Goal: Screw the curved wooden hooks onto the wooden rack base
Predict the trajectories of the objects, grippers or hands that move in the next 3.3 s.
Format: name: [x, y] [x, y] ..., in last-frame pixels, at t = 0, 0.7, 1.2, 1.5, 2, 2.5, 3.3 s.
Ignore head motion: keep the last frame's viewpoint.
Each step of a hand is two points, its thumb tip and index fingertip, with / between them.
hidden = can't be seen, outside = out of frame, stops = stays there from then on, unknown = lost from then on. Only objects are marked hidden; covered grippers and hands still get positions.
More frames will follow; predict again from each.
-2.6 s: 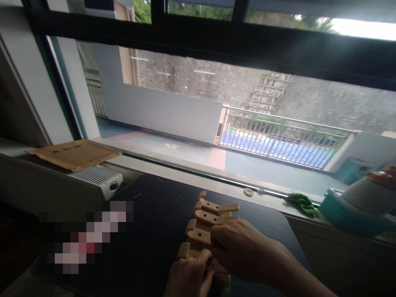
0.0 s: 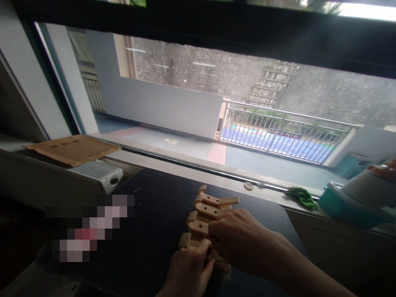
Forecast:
right hand: [220, 244]/[221, 248] [222, 244]/[222, 249] [218, 241]/[221, 245] [214, 236]/[219, 241] [221, 242]/[219, 247] [218, 239]/[219, 243] [216, 241]/[212, 244]

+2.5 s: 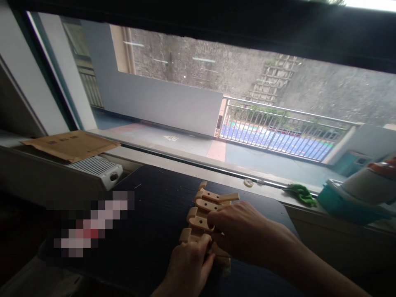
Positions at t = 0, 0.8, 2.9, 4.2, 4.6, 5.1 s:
wooden rack base with hooks: [207, 220] [206, 217] [213, 229] [215, 235] [213, 236] [212, 268]
curved wooden hook: [197, 238] [197, 238] [211, 249] [217, 248] [218, 245] [214, 282]
black-handled screwdriver: [215, 230] hidden hidden [240, 250] [238, 250] [233, 293]
left hand: [208, 254]/[210, 248] [206, 254]/[209, 248] [188, 252]/[188, 224] [191, 223]/[191, 213] [200, 231]/[201, 220] [200, 279]/[201, 248]

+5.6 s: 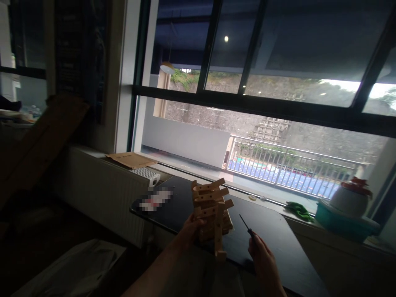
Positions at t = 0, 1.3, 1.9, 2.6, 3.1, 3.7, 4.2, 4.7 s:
black-handled screwdriver: [250, 231] [236, 221] [244, 232] [247, 242] [241, 246] [242, 248] stops
right hand: [256, 236]/[248, 234] [239, 229]/[241, 222] [244, 240]/[242, 229] [243, 247]/[242, 243] [236, 245]/[237, 250] [237, 247]/[237, 252] stops

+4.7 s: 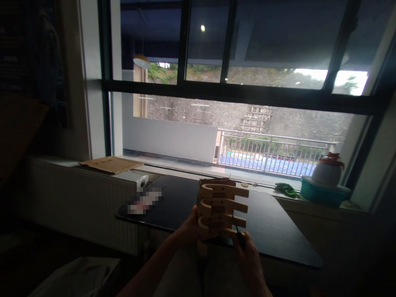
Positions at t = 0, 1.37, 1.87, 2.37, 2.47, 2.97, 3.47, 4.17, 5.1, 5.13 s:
black-handled screwdriver: [239, 235] [235, 250] [234, 250] [234, 250] [234, 250] [232, 247] [231, 246] [231, 246] [236, 241] [235, 241]
right hand: [234, 235]/[235, 239] [239, 258]/[233, 247] [239, 259]/[233, 247] [239, 257]/[233, 246] [238, 257]/[232, 246] [239, 255]/[230, 247] [239, 256]/[228, 247] [234, 256]/[227, 244] [240, 248]/[237, 242] [239, 248]/[236, 242]

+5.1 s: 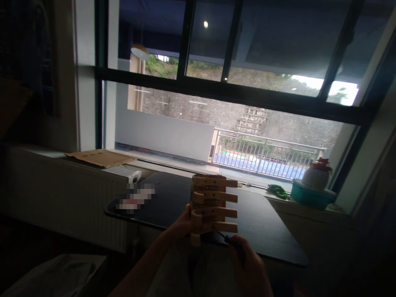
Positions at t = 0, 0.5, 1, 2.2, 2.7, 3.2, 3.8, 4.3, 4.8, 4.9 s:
wooden rack base with hooks: [209, 205] [209, 204] [209, 205] [211, 208] [211, 209] [204, 206] [199, 207] stops
curved wooden hook: [213, 227] [213, 226] [213, 226] [211, 233] [211, 234] [211, 210] [203, 213] [202, 213] [207, 213] [207, 212]
black-handled screwdriver: [229, 240] [227, 239] [227, 240] [226, 249] [225, 247] [224, 203] [226, 202] [214, 195] [209, 196] [208, 197]
left hand: [205, 228]/[204, 206] [206, 227]/[204, 206] [207, 227]/[203, 207] [206, 228]/[205, 209] [207, 228]/[205, 208] [196, 203]/[190, 217] [205, 229]/[201, 210] [190, 205]/[189, 195] [201, 237]/[207, 218] [204, 239]/[207, 216]
right hand: [232, 248]/[230, 241] [231, 248]/[228, 240] [232, 248]/[228, 240] [229, 258]/[225, 247] [226, 256]/[221, 246] [224, 207]/[219, 204] [222, 202]/[223, 203] [212, 190]/[214, 195] [207, 191]/[209, 195] [207, 191]/[208, 194]

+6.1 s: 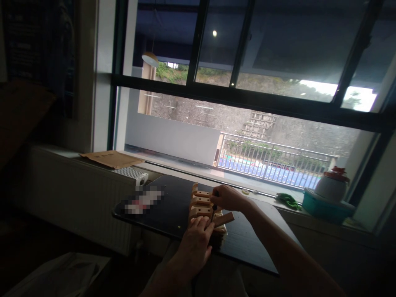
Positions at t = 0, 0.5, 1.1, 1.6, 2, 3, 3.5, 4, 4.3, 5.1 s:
left hand: [210, 249]/[217, 226] [204, 254]/[216, 227] [211, 260]/[215, 227] [212, 260]/[216, 226] [211, 257]/[216, 225] [172, 229]/[173, 225] [214, 283]/[222, 244] [213, 263]/[217, 227] [214, 266]/[218, 227] [223, 261]/[217, 226]

